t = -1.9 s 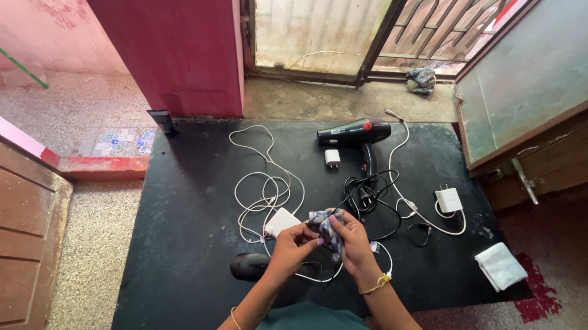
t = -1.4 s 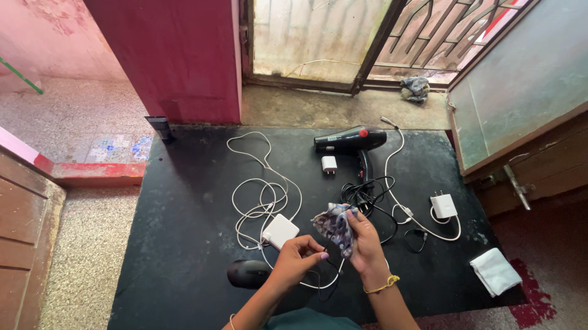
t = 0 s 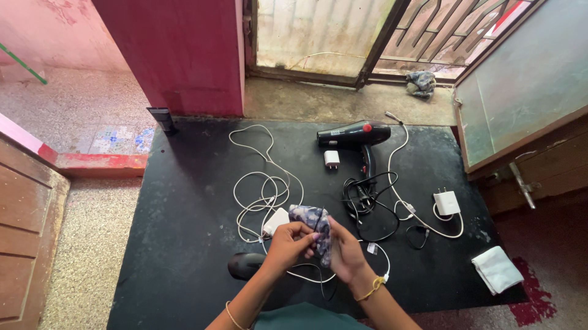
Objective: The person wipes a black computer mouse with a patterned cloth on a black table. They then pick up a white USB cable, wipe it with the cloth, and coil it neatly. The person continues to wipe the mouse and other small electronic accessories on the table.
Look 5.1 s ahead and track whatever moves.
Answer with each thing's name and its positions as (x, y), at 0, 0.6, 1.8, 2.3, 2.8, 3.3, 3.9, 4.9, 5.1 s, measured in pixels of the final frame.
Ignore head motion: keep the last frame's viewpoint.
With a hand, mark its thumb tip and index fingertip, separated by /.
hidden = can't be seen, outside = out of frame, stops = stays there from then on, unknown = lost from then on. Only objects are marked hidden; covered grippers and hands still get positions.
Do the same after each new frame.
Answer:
blue patterned cloth: (314, 227) (333, 216) (328, 224) (341, 216) (348, 210) (344, 209) (337, 216) (336, 215) (342, 212)
black mouse cable: (315, 240) (319, 252) (320, 252) (320, 252) (318, 256) (331, 256) (323, 245) (324, 239) (325, 246)
left hand: (315, 235)/(314, 237) (317, 243)/(317, 243) (319, 240)/(316, 246) (319, 246)/(316, 251) (314, 251)/(311, 256) (320, 252)/(324, 239) (326, 231)/(326, 230) (321, 228)/(324, 232) (323, 238)/(326, 242)
right hand: (331, 218)/(310, 215) (353, 204)/(338, 199) (330, 221)/(328, 205) (343, 212)/(341, 197) (351, 205)/(350, 192) (343, 206)/(347, 193) (331, 215)/(335, 207) (330, 213)/(334, 206) (341, 206)/(344, 201)

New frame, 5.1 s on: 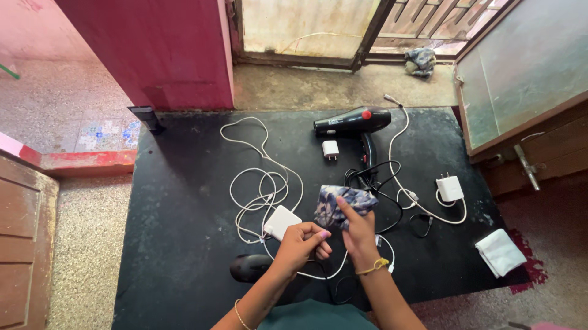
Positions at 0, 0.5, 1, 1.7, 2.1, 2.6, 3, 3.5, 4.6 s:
blue patterned cloth: (343, 205) (358, 201) (360, 198) (333, 214) (335, 218) (336, 211) (364, 197) (394, 188) (334, 207)
black mouse cable: (326, 241) (328, 259) (326, 259) (315, 242) (307, 233) (315, 243) (301, 235) (295, 228) (325, 223)
left hand: (324, 233)/(328, 236) (325, 256)/(325, 261) (317, 275)/(315, 278) (310, 241)/(312, 245) (304, 231)/(308, 233) (314, 246)/(314, 249) (287, 245)/(286, 250) (262, 242)/(262, 247) (327, 222)/(320, 216)
right hand: (341, 199)/(343, 193) (357, 194)/(363, 187) (360, 192)/(366, 181) (342, 207)/(331, 201) (348, 212)/(338, 208) (342, 204)/(338, 199) (371, 192)/(370, 186) (402, 183)/(403, 178) (330, 205)/(333, 201)

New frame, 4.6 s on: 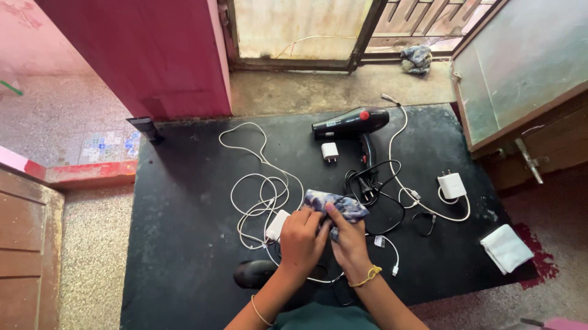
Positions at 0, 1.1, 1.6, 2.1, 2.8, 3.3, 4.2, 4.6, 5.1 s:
blue patterned cloth: (334, 208) (333, 205) (331, 210) (341, 210) (343, 203) (329, 221) (403, 221) stops
black mouse cable: (326, 225) (323, 235) (327, 236) (329, 247) (319, 228) (310, 239) (327, 253) (338, 257) (370, 235)
left hand: (328, 224)/(321, 218) (324, 227)/(324, 234) (326, 234)/(322, 235) (331, 244)/(328, 249) (319, 226)/(321, 227) (311, 226)/(315, 229) (324, 237)/(331, 229) (333, 246)/(331, 234) (356, 242)/(360, 234)
right hand: (330, 206)/(333, 202) (332, 207)/(330, 187) (331, 205)/(329, 194) (344, 199)/(338, 192) (345, 208)/(348, 188) (327, 237)/(320, 218) (358, 239)/(353, 216) (353, 256)/(342, 249) (406, 228)/(403, 216)

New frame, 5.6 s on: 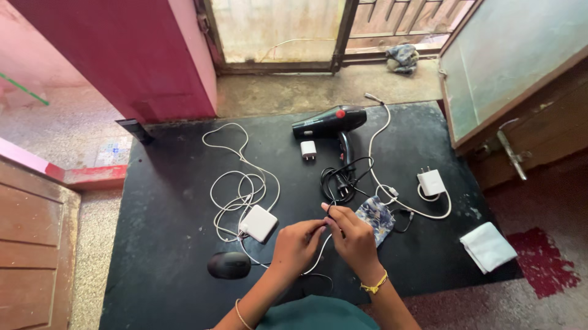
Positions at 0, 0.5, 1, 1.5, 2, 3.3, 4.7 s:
black mouse cable: (326, 223) (318, 231) (321, 228) (330, 231) (325, 231) (336, 225) (347, 218)
left hand: (324, 229)/(324, 221) (319, 231)/(306, 228) (318, 230)/(308, 234) (322, 233)/(308, 237) (321, 222)/(312, 225) (322, 222)/(325, 225) (326, 235)/(326, 232)
right hand: (329, 218)/(327, 205) (322, 232)/(311, 224) (328, 232)/(324, 225) (340, 222)/(339, 216) (329, 231)/(320, 227) (353, 224)/(346, 230) (352, 212)/(350, 204)

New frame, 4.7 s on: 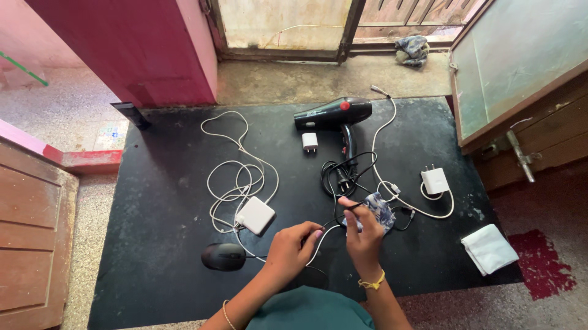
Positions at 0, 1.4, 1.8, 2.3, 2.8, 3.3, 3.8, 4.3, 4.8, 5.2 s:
black mouse cable: (342, 215) (324, 233) (338, 216) (350, 208) (350, 205) (356, 207) (354, 205) (350, 209) (327, 219) (327, 227)
left hand: (320, 233)/(320, 229) (314, 228)/(315, 227) (319, 231)/(323, 225) (318, 231)/(327, 244) (333, 253)/(336, 270) (331, 252)/(332, 268) (328, 258)/(328, 273) (326, 258)/(327, 271) (311, 226)/(307, 231) (314, 218)/(313, 219)
right hand: (348, 210)/(346, 201) (338, 228)/(328, 238) (357, 211)/(352, 223) (377, 203)/(371, 210) (380, 199)/(372, 204) (377, 200)/(366, 198) (373, 198)/(365, 197) (348, 210)/(344, 209) (329, 225)/(325, 221) (343, 217)/(334, 231)

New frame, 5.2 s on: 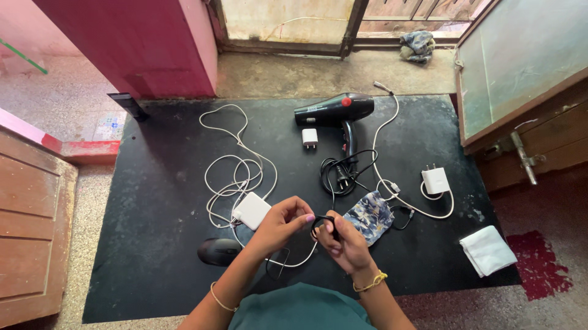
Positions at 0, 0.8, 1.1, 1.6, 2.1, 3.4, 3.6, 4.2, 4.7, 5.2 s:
black mouse cable: (324, 226) (341, 203) (342, 205) (339, 204) (323, 217) (341, 190) (342, 190) (326, 193) (306, 205) (298, 212)
black computer mouse: (219, 251) (219, 251) (219, 251) (219, 251) (219, 251) (246, 246) (254, 248) (246, 249) stops
left hand: (311, 217)/(310, 217) (318, 225)/(322, 206) (323, 231)/(329, 211) (324, 230)/(327, 227) (316, 225)/(312, 223) (311, 219)/(315, 209) (316, 223)/(322, 217) (311, 219)/(322, 217) (298, 210)/(308, 211) (293, 207)/(300, 212)
right hand: (341, 217)/(331, 230) (361, 200)/(351, 199) (357, 199)/(347, 195) (333, 209)/(333, 207) (321, 226)/(321, 221) (363, 189)/(356, 193) (365, 187)/(357, 189) (336, 199)/(328, 194) (306, 221)/(303, 213) (302, 231)/(297, 224)

